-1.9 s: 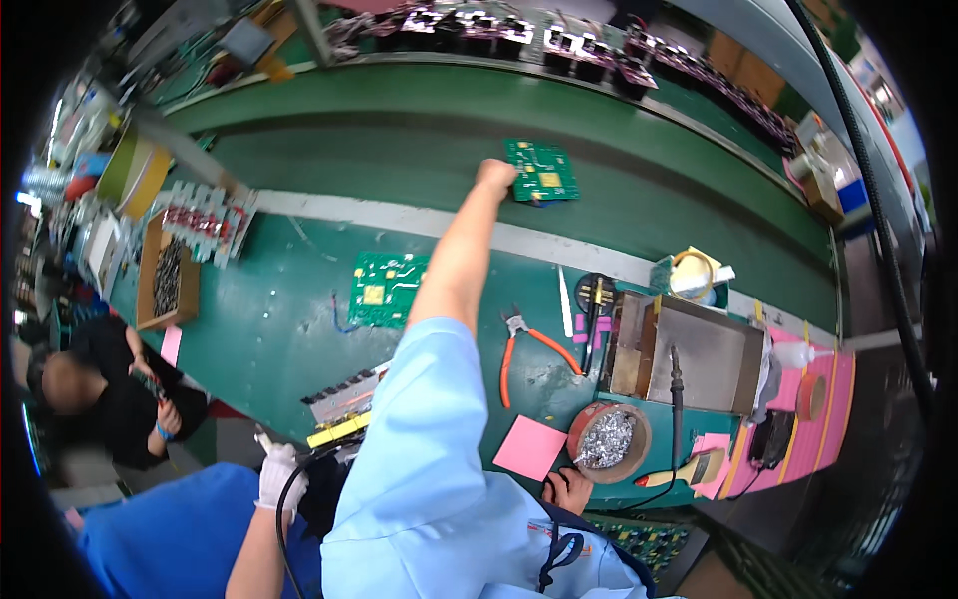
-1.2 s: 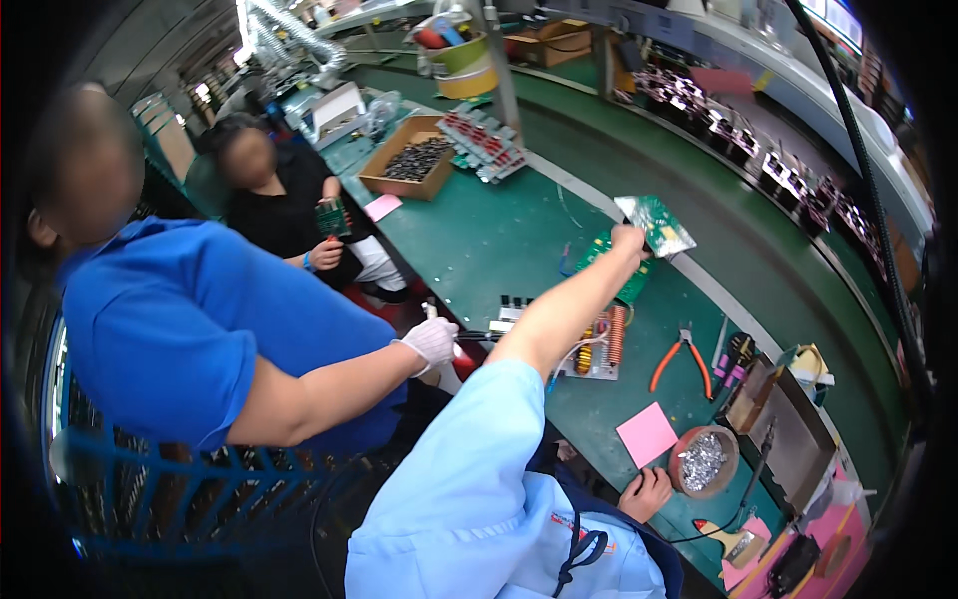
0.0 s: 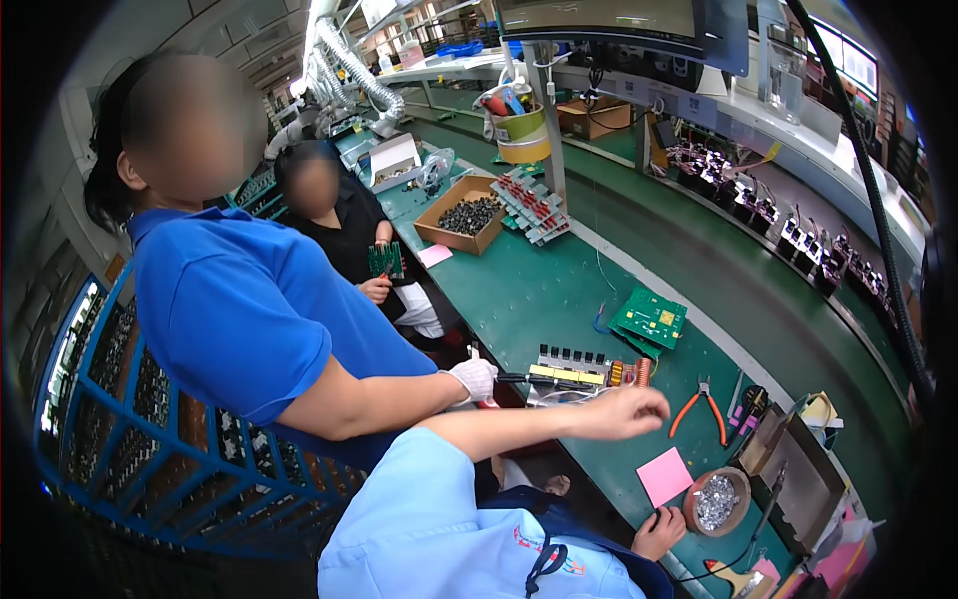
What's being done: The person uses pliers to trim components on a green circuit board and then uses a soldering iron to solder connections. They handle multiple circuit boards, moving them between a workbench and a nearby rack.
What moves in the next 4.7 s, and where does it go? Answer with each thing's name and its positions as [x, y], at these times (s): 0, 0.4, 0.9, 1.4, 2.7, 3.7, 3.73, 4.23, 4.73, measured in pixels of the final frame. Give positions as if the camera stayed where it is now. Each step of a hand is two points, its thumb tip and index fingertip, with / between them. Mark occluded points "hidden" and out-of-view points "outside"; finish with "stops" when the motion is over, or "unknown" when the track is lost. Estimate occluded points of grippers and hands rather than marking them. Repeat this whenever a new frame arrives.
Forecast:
left hand: [656, 426]/[662, 417] [641, 482]/[644, 477] [633, 509]/[631, 501] [603, 493]/[604, 485] [543, 372]/[546, 359] [591, 456]/[600, 445] [590, 456]/[599, 445] [584, 476]/[594, 466] [588, 502]/[600, 493]
right hand: [655, 518]/[664, 511] [641, 550]/[647, 551] [627, 551]/[632, 548] [646, 565]/[653, 558] [629, 522]/[636, 512] [618, 511]/[623, 500] [618, 511]/[623, 500] [610, 509]/[614, 500] [606, 527]/[613, 518]

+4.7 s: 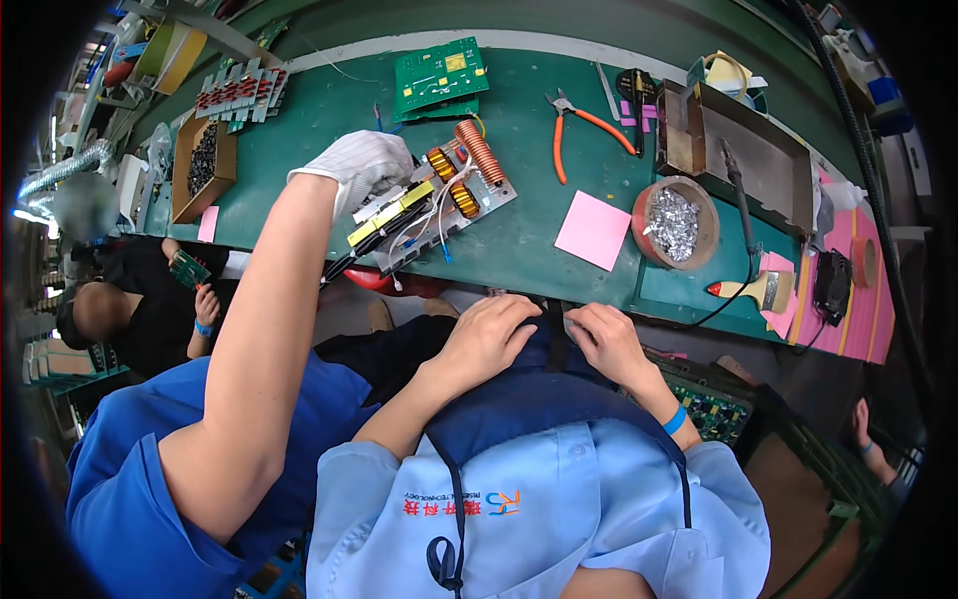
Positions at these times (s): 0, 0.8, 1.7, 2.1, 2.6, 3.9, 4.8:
large green circuit board with coils and cables: [431, 201] [431, 201] [423, 202] [446, 216] [484, 246] stops
left hand: [531, 331]/[535, 312] [443, 249]/[432, 249] [409, 250]/[401, 208] [405, 250]/[417, 216] [433, 272]/[450, 240] [486, 238]/[488, 237] [484, 234]/[489, 237]
right hand: [574, 330]/[573, 318] [561, 302]/[557, 289] [508, 163]/[503, 160] [545, 209]/[542, 204] [576, 250]/[574, 244] [567, 271]/[569, 263] [570, 276]/[573, 267]

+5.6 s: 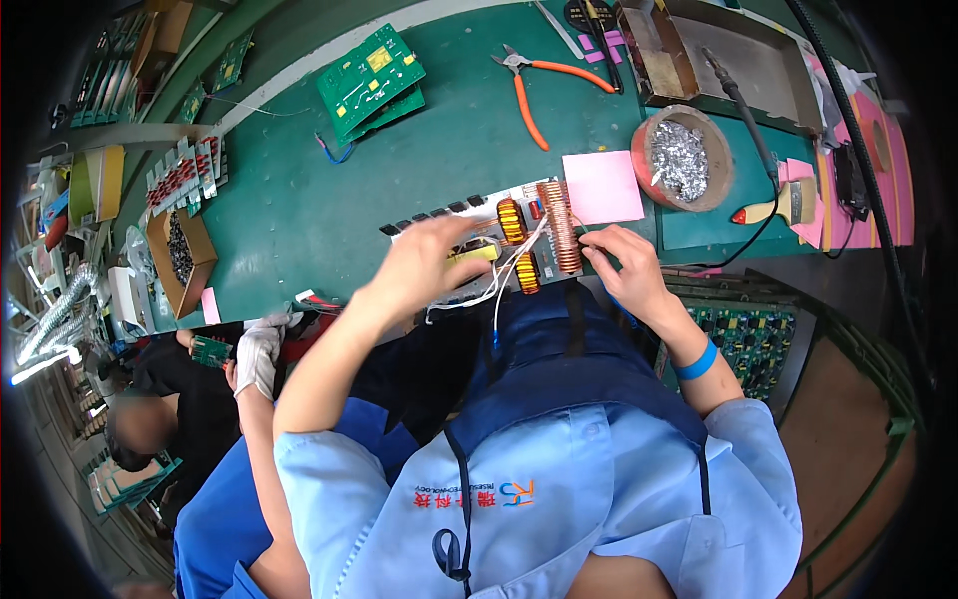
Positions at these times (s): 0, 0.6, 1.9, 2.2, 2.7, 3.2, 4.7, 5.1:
large green circuit board with coils and cables: [485, 244] [484, 246] [451, 236] hidden hidden hidden hidden hidden
soldering iron: [741, 106] [741, 106] [741, 106] [735, 98] [768, 215] [579, 263] [596, 250] [596, 240]
left hand: [479, 265]/[470, 223] [475, 277]/[483, 230] [443, 242]/[443, 207] unknown
right hand: [588, 252]/[588, 241] [601, 257]/[601, 240] [771, 154]/[754, 144] [776, 136]/[754, 116] [753, 193]/[751, 171] [577, 276]/[576, 249] [587, 249]/[579, 235] [588, 233]/[578, 226]

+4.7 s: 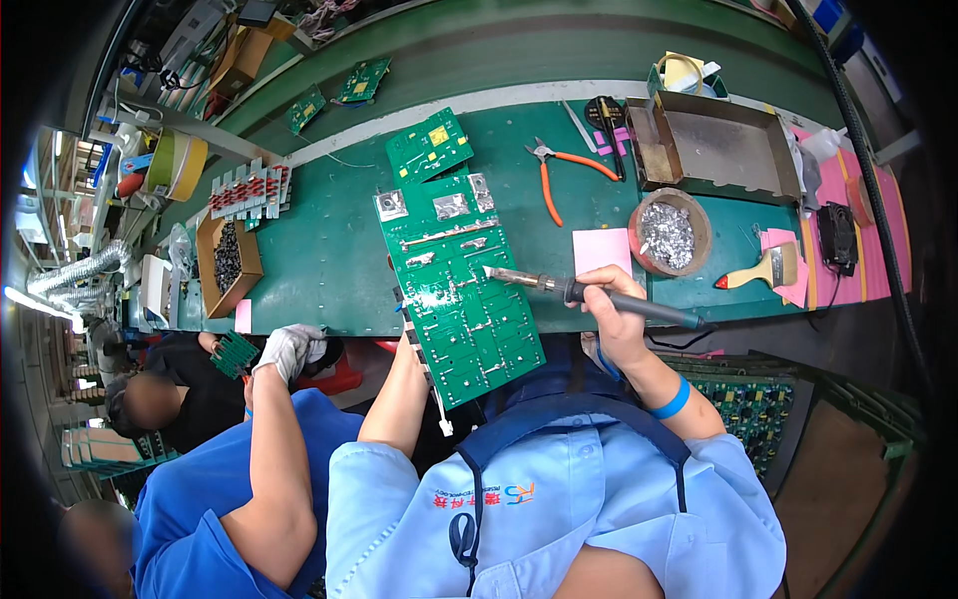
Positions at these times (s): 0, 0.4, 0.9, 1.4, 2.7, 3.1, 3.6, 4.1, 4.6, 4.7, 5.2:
soldering iron: [588, 294] [590, 287] [591, 295] [601, 299] [617, 282] [650, 281] [651, 279] [642, 280] [653, 289] [653, 290] [637, 286]
strand of solder wire: [347, 163] [347, 163] [347, 163] [347, 163] [347, 163] [347, 163] [347, 163] [347, 163] [337, 157] [337, 159] [315, 164]
right hand: [581, 292]/[577, 282] [583, 281]/[577, 278] [586, 292]/[584, 286] [595, 292]/[593, 293] [628, 277]/[617, 276] [658, 281]/[651, 272] [660, 278]/[654, 268] [652, 278]/[644, 270] [668, 291]/[661, 283] [666, 292]/[660, 284] [649, 286]/[642, 279]

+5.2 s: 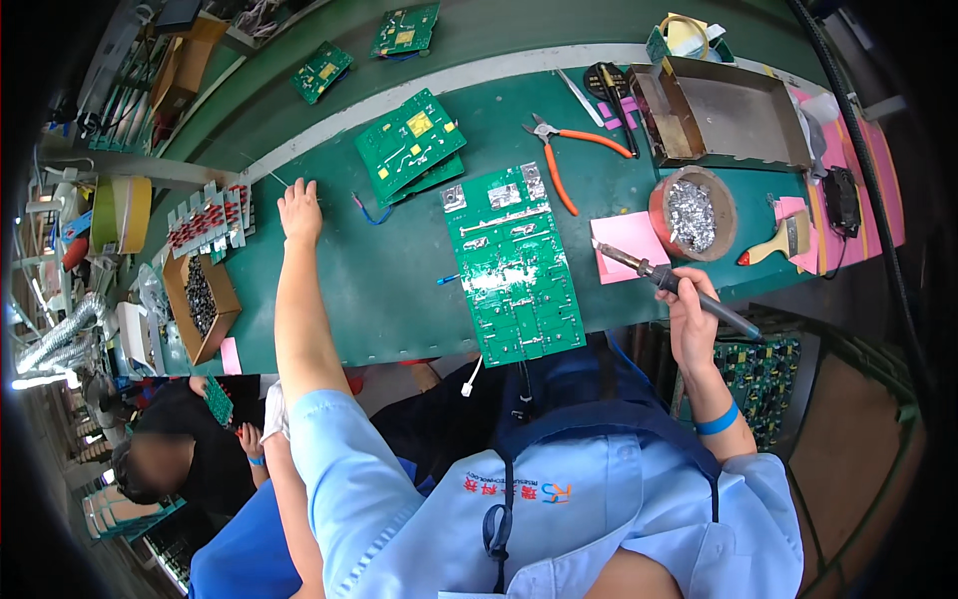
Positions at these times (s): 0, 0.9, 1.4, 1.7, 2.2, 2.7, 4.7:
soldering iron: [672, 282] [652, 272] [630, 264] [618, 260] stops
strand of solder wire: [275, 177] [282, 208] [306, 204] [306, 213] stops
left hand: [310, 195]/[311, 187] [474, 267]/[476, 259] [504, 262]/[504, 256] [505, 262]/[505, 257] [505, 262]/[505, 257] [504, 257]/[505, 252] [498, 263]/[498, 258]
right hand: [684, 280]/[674, 271] [658, 268]/[651, 261] [616, 253]/[616, 256] [602, 249]/[604, 252] stops

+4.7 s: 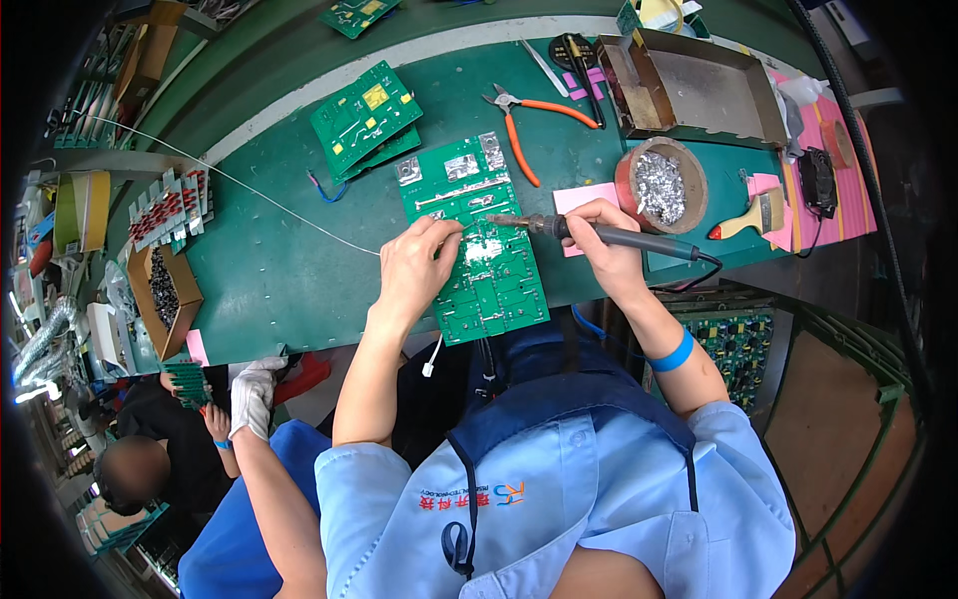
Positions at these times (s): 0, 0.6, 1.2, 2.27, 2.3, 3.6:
large green circuit board with coils and cables: [473, 240] [473, 240] [473, 240] [403, 274] [395, 279] [351, 286]
soldering iron: [587, 232] [724, 197] [711, 125] [713, 133] stops
strand of solder wire: [257, 192] [230, 236] [230, 236] [230, 236] [230, 236] hidden
left hand: [455, 236]/[456, 231] [308, 221]/[297, 210] [636, 565]/[653, 555] [396, 357]/[404, 353] [385, 363]/[393, 359] [503, 3]/[501, 8]
right hand: [568, 221]/[568, 222] [724, 192]/[732, 187] [747, 146]/[726, 135] [460, 230]/[444, 218] [446, 240]/[430, 226] [558, 278]/[554, 251]

